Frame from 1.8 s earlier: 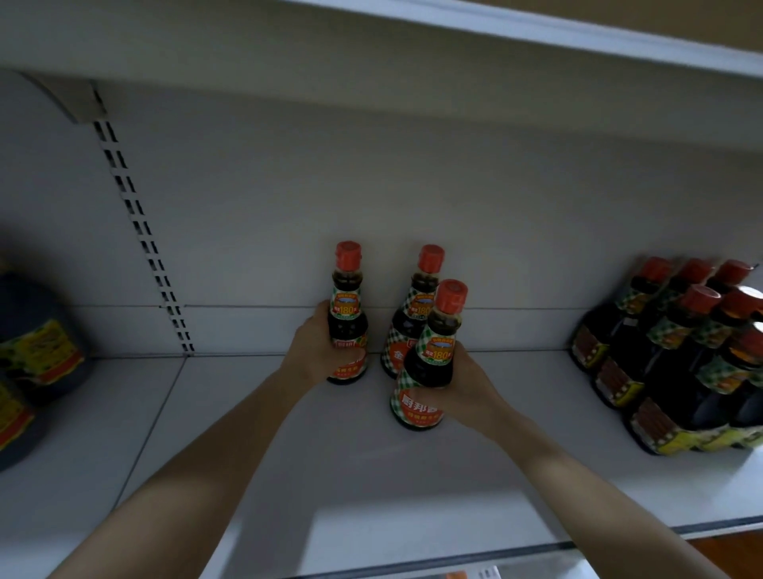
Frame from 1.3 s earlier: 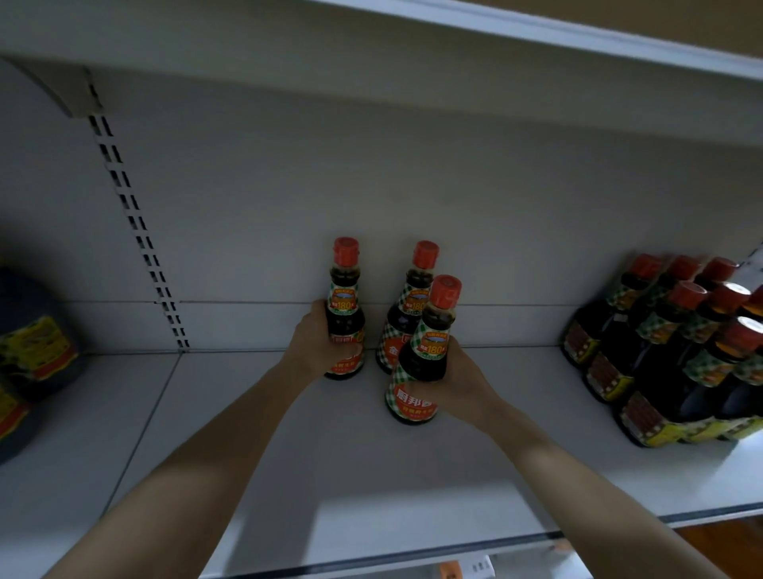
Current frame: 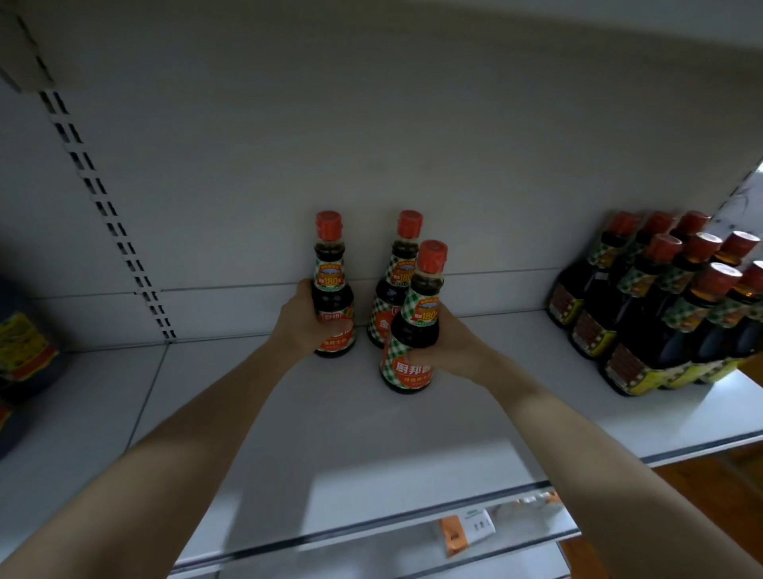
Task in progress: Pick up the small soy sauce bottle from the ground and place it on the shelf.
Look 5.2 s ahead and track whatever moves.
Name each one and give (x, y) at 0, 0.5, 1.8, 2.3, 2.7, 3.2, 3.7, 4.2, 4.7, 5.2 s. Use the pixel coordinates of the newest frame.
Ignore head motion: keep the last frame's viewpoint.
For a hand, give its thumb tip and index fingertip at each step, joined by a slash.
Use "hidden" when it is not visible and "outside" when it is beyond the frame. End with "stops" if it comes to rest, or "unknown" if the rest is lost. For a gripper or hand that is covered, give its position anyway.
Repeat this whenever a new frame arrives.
left hand: (350, 323)/(320, 285) (336, 374)/(290, 343) unknown
right hand: (397, 361)/(397, 304) (456, 388)/(455, 355) unknown

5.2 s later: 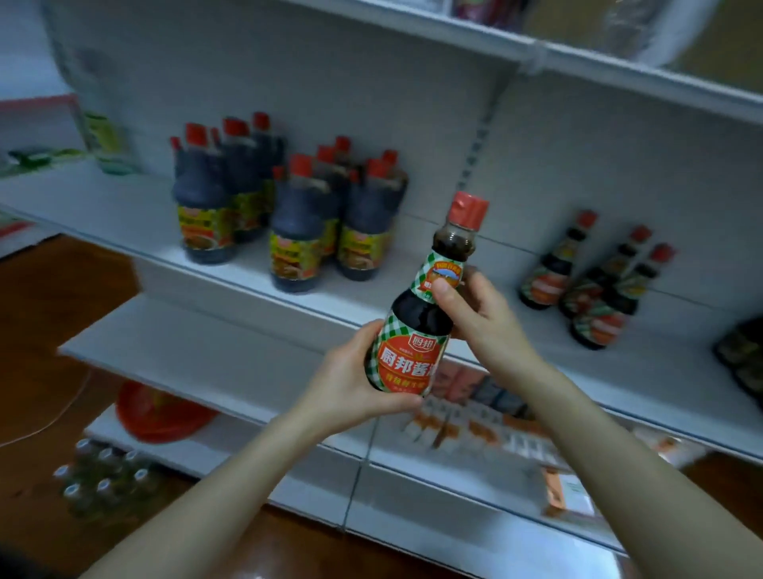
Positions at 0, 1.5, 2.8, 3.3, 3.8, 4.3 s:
small red-capped soy sauce bottle: (423, 310) (566, 292) (562, 287) stops
left hand: (424, 403)/(404, 328) (569, 336)/(557, 295) (573, 321)/(544, 298) (581, 326)/(545, 301) (577, 325)/(546, 299) (573, 325)/(545, 298)
right hand: (435, 286)/(428, 275) (572, 283)/(570, 269) (609, 325)/(612, 323) (592, 326)/(612, 316) stops

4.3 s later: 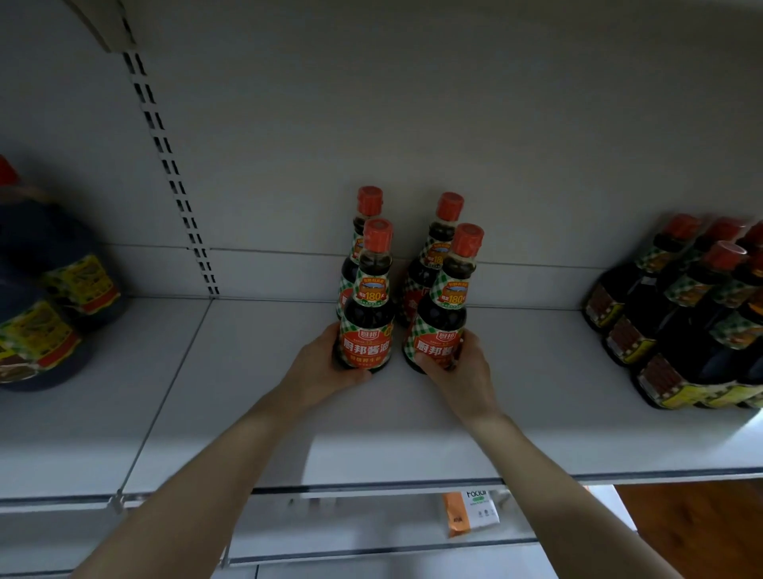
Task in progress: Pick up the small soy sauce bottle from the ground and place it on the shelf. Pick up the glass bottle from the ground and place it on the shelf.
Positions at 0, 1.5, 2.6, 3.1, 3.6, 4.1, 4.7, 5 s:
right hand: (418, 354)/(442, 327) outside outside outside outside outside outside outside

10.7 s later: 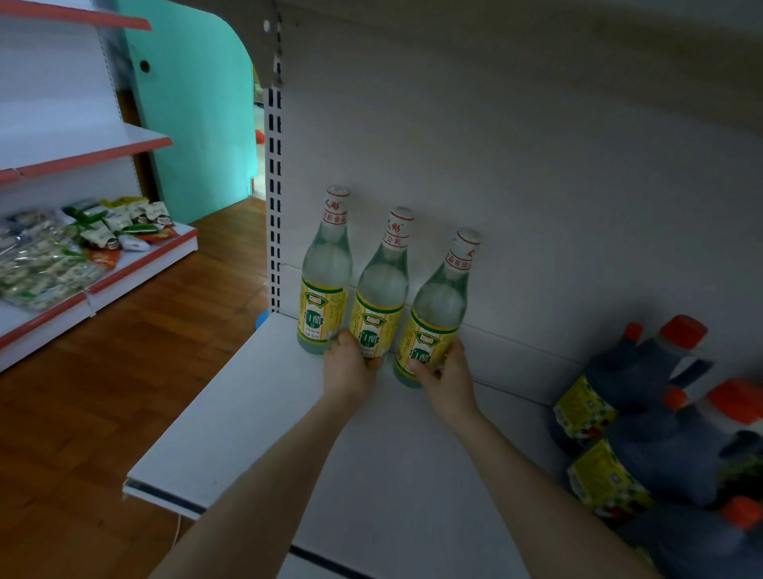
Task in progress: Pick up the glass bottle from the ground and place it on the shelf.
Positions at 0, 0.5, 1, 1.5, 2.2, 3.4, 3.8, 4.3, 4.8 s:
left hand: (382, 355)/(344, 335) (374, 365)/(347, 338) (346, 533)/(296, 485) outside outside outside outside outside unknown
right hand: (408, 362)/(428, 333) (409, 373)/(433, 345) (402, 473)/(400, 425) outside outside outside outside outside outside

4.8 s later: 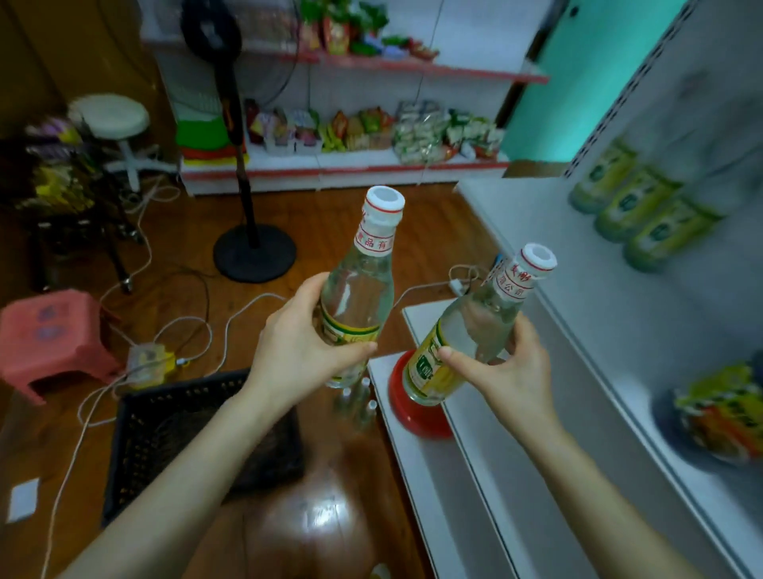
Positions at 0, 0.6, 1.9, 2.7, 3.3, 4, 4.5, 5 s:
clear glass bottle with yellow label: (356, 296) (551, 144) (590, 138) (606, 147) stops
clear glass bottle with yellow label: (470, 331) (666, 199) (637, 196) (641, 198) (645, 200) (639, 193) stops
left hand: (377, 347)/(349, 272) (552, 201)/(534, 131) (569, 192)/(583, 141) (579, 201)/(579, 178) (574, 201)/(583, 170) (575, 201)/(583, 171) (574, 201)/(583, 170) (573, 203)/(579, 175)
right hand: (440, 355)/(475, 311) (627, 213)/(693, 166) (575, 220)/(636, 205) (585, 226)/(621, 214) (589, 228)/(624, 214) (583, 224)/(617, 206) (584, 224)/(620, 205) (585, 226)/(616, 210)

